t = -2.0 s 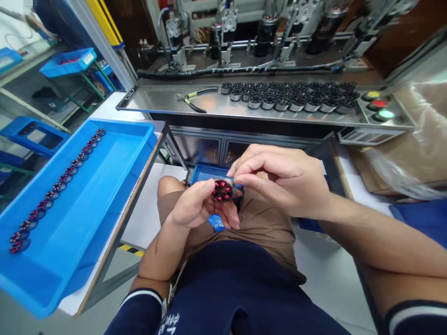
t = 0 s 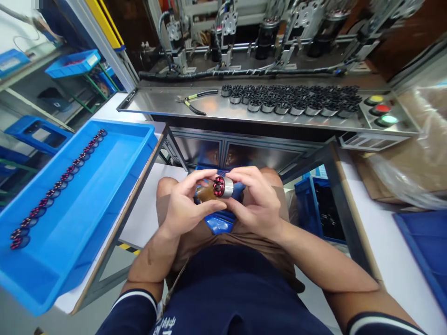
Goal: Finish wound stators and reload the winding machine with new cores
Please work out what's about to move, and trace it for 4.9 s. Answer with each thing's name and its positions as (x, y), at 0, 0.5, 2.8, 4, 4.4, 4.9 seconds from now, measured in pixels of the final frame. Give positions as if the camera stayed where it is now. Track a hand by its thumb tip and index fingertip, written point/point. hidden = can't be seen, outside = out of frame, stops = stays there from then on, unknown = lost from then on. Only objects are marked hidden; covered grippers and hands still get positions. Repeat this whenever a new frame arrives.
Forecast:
stator with red windings: (223, 187) (221, 185) (175, 179) (208, 183) (206, 184) (207, 189)
green and black wire cutters: (195, 100) (195, 100) hidden (233, 209) (234, 207) (232, 210)
left hand: (224, 201)/(215, 168) (229, 202)/(223, 174) (172, 174)/(174, 167) (216, 190)/(210, 173) (208, 187)/(206, 174) (210, 190)/(210, 180)
right hand: (219, 198)/(222, 178) (231, 188)/(233, 196) unknown

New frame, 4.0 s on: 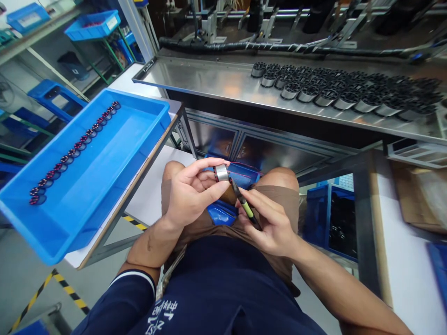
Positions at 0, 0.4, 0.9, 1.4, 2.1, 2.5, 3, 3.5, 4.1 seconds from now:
stator with red windings: (222, 174) (220, 175) (221, 180) (222, 182) (224, 183) (220, 182) stops
green and black wire cutters: (245, 206) (246, 204) (244, 208) (245, 204) (250, 196) (263, 198) (262, 223) (249, 214) (259, 198)
left hand: (230, 183)/(226, 163) (221, 178)/(221, 163) (223, 182)/(227, 171) (225, 185)/(228, 173) (226, 190)/(230, 179) (225, 191)/(222, 171) (223, 189)/(221, 175) (221, 193)/(217, 180) (220, 191)/(219, 175)
right hand: (241, 215)/(235, 186) (242, 213)/(235, 184) (242, 214)/(234, 185) (241, 212)/(234, 182) (246, 206)/(239, 178) (256, 209)/(247, 179) (261, 246)/(240, 204) (251, 238)/(234, 199) (255, 219)/(241, 185)

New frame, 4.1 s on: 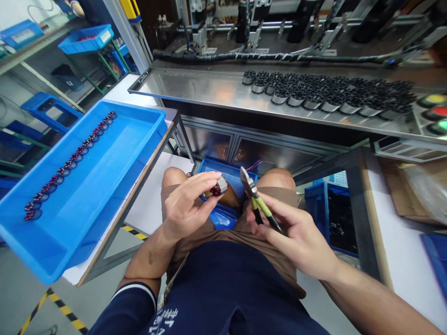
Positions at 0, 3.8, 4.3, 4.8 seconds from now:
green and black wire cutters: (258, 202) hidden (192, 81) (192, 81)
left hand: (220, 196)/(218, 181) outside outside unknown

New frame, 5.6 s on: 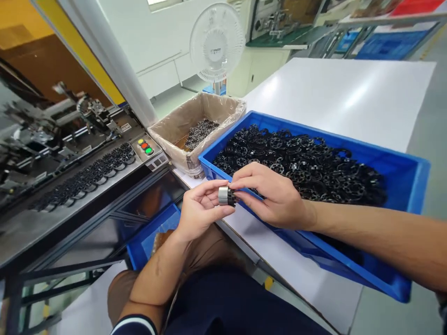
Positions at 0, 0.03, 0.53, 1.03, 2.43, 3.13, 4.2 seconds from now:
silver stator core: (223, 195) (223, 195) (217, 197) (215, 200) (197, 195) (212, 206) (212, 210)
black plastic end cap: (232, 196) (232, 196) (227, 198) (222, 200) (196, 199) (206, 206) (205, 210)
left hand: (236, 209)/(227, 184) (236, 207)/(227, 183) (229, 208)/(220, 185) (227, 215)/(219, 188) (208, 199)/(206, 184) (225, 224)/(218, 191) (227, 226)/(218, 193)
right hand: (237, 189)/(229, 189) (237, 189)/(230, 188) (228, 204)/(225, 190) (225, 207)/(217, 193) (244, 162)/(251, 161) (227, 199)/(218, 200) (224, 216)/(216, 202)

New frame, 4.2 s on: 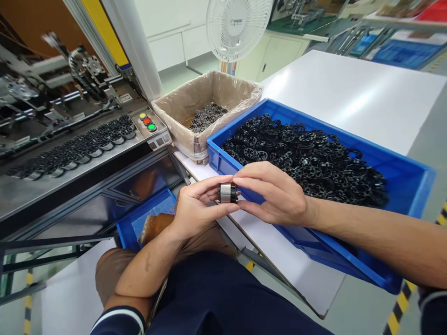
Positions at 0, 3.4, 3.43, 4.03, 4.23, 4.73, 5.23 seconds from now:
silver stator core: hidden (175, 150) (173, 157) (214, 195) (214, 196) (214, 200) (201, 177)
black plastic end cap: hidden hidden hidden (221, 196) (221, 198) (222, 202) (201, 182)
left hand: (242, 211)/(235, 177) (184, 159)/(182, 139) (182, 169)/(179, 148) (228, 218)/(220, 182) (228, 218)/(220, 182) (229, 222)/(220, 187) (203, 182)/(205, 166)
right hand: (237, 201)/(232, 186) (254, 156)/(251, 152) (253, 154)/(250, 148) (225, 200)/(217, 189) (224, 201)/(216, 192) (225, 212)/(218, 197) (262, 145)/(257, 145)

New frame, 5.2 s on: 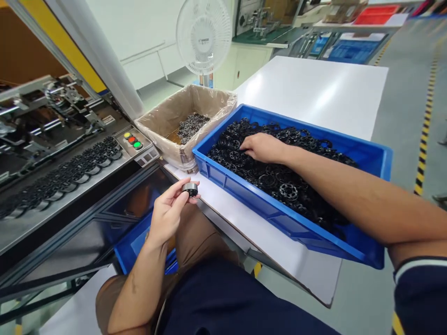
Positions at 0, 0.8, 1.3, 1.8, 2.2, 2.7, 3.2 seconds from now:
silver stator core: (190, 188) (185, 197) (190, 197) (203, 203) (202, 204) (203, 205) (202, 208)
black plastic end cap: (191, 193) (180, 198) (185, 198) (197, 204) stops
black plastic end cap: hidden hidden (223, 167) (211, 202) (209, 204) (210, 205) (210, 209)
left hand: (192, 192)/(192, 177) (199, 206)/(192, 181) (202, 212)/(195, 183) (219, 220)/(207, 189) (218, 219)/(207, 188) (219, 222)/(210, 189) (217, 225)/(211, 192)
right hand: (245, 148)/(240, 148) (244, 144)/(241, 144) (220, 169)/(223, 167) (214, 206)/(213, 204) (214, 207)/(205, 198) (214, 213)/(207, 201) (214, 216)/(206, 204)

